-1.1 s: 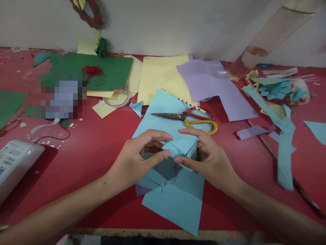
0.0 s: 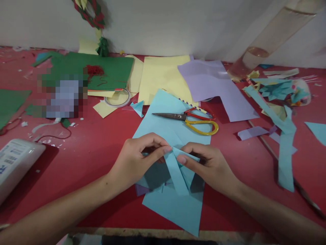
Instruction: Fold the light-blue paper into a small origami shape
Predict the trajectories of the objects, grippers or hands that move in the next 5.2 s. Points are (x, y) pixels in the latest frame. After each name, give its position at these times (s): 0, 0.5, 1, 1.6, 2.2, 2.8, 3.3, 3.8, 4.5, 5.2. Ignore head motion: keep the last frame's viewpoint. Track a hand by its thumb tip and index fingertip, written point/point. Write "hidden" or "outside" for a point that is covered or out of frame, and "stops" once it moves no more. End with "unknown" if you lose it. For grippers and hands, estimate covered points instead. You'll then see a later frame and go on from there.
small folded light-blue paper: (181, 168) (183, 164) (182, 164) (180, 162) (178, 163) (173, 168) (178, 136) (183, 137) (181, 139) (179, 149)
left hand: (171, 148)/(168, 152) (173, 150)/(165, 165) (175, 153)/(165, 170) (177, 161)/(163, 177) (175, 155)/(154, 173) (160, 135)/(159, 160) (173, 130)/(160, 150) (174, 143)/(158, 159) (175, 147)/(157, 159) (172, 144)/(158, 156)
right hand: (175, 159)/(185, 166) (175, 157)/(187, 166) (176, 154)/(187, 165) (178, 156)/(187, 166) (175, 168)/(181, 169) (171, 173)/(176, 172) (173, 137)/(177, 139) (181, 135)/(183, 144) (175, 141)/(180, 146) (186, 132)/(193, 145)

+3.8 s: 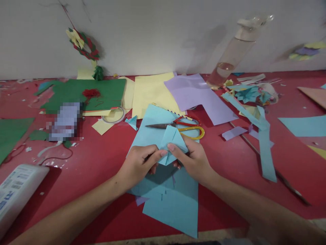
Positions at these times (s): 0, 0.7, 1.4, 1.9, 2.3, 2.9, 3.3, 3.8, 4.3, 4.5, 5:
small folded light-blue paper: (172, 144) (170, 147) (170, 156) (162, 152) (163, 154) (160, 155) (160, 156) stops
left hand: (165, 151)/(153, 167) (166, 154)/(152, 167) (164, 152)/(153, 165) (163, 150)/(161, 147) (163, 149)/(163, 149) (159, 148)/(160, 145) (160, 148)/(161, 146) (163, 150)/(163, 148) stops
right hand: (169, 143)/(173, 151) (165, 149)/(171, 153) (173, 141)/(181, 151) (168, 145)/(168, 143) (171, 146)/(164, 141) (170, 146)/(162, 140) (169, 148)/(160, 140) (168, 148)/(160, 143) (170, 144)/(162, 140) (169, 145)/(161, 141) (168, 146)/(161, 144)

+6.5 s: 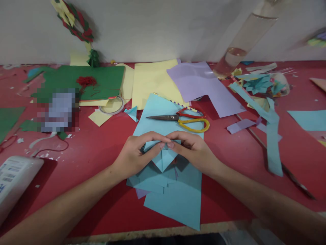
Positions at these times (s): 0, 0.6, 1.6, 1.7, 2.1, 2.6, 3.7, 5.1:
left hand: (163, 144)/(170, 143) (163, 144)/(170, 143) (163, 144)/(168, 143) (163, 144)/(168, 142) (163, 144)/(169, 143) (164, 142)/(169, 137) (161, 140)/(164, 139) (160, 143)/(168, 145)
right hand: (167, 143)/(162, 144) (167, 142)/(162, 143) (168, 140)/(164, 141) (168, 140)/(164, 141) (168, 140)/(164, 141) (167, 140)/(164, 140) (170, 138)/(168, 140) (171, 140)/(167, 142)

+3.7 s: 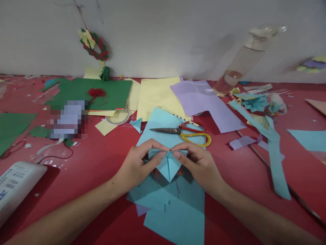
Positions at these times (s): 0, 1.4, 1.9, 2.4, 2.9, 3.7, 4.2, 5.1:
small folded light-blue paper: (169, 163) (170, 164) (171, 163) (168, 160) (168, 161) (166, 162) (166, 163) (167, 150)
left hand: (164, 153)/(167, 152) (164, 157)/(171, 159) (169, 156)/(169, 154) (167, 156)/(169, 152) (167, 155)/(169, 153) (167, 152)/(168, 152) (165, 156)/(168, 157) (172, 157)/(166, 135)
right hand: (173, 152)/(171, 153) (174, 154)/(170, 156) (176, 154)/(173, 155) (175, 152)/(171, 151) (177, 157)/(173, 158) (180, 155)/(175, 155) (176, 157)/(172, 155) (175, 155)/(172, 148)

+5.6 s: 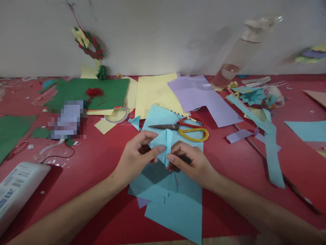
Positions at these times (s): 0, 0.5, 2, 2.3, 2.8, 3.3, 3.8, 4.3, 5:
small folded light-blue paper: (166, 144) (169, 151) (164, 149) (165, 147) (165, 144) (165, 144) (162, 146) (161, 150) (164, 148)
left hand: (165, 148)/(158, 140) (169, 154)/(167, 143) (166, 150)/(156, 157) (168, 154)/(166, 158) (167, 153)/(163, 157) (166, 150)/(161, 154) (168, 150)/(166, 149) (166, 149)/(164, 156) (166, 148)/(163, 153)
right hand: (168, 155)/(171, 160) (170, 152)/(175, 163) (171, 150)/(179, 149) (170, 149)/(180, 146) (173, 146)/(180, 145) (175, 142)/(180, 140) (173, 144)/(175, 141) (172, 145)/(174, 143) (171, 151)/(171, 144)

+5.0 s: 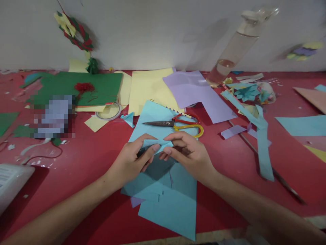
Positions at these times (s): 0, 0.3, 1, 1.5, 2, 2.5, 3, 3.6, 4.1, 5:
small folded light-blue paper: (158, 145) (158, 145) (160, 152) (154, 146) (153, 147) (154, 147) (155, 147) (155, 144) (161, 138) (162, 140)
left hand: (159, 145)/(157, 150) (157, 147)/(156, 151) (155, 154)/(163, 149) (151, 150)/(169, 144) (158, 150)/(163, 144) (158, 151)/(163, 146) (158, 150)/(163, 146) (156, 146)/(159, 146) (157, 145)/(159, 144) (158, 149)/(161, 143)
right hand: (165, 148)/(165, 141) (164, 147)/(165, 145) (167, 148)/(169, 147) (167, 147)/(171, 148) (164, 147)/(168, 148) (165, 147)/(165, 140) (163, 148)/(166, 142) (165, 142)/(169, 146) (165, 143)/(169, 144) (162, 147)/(167, 147)

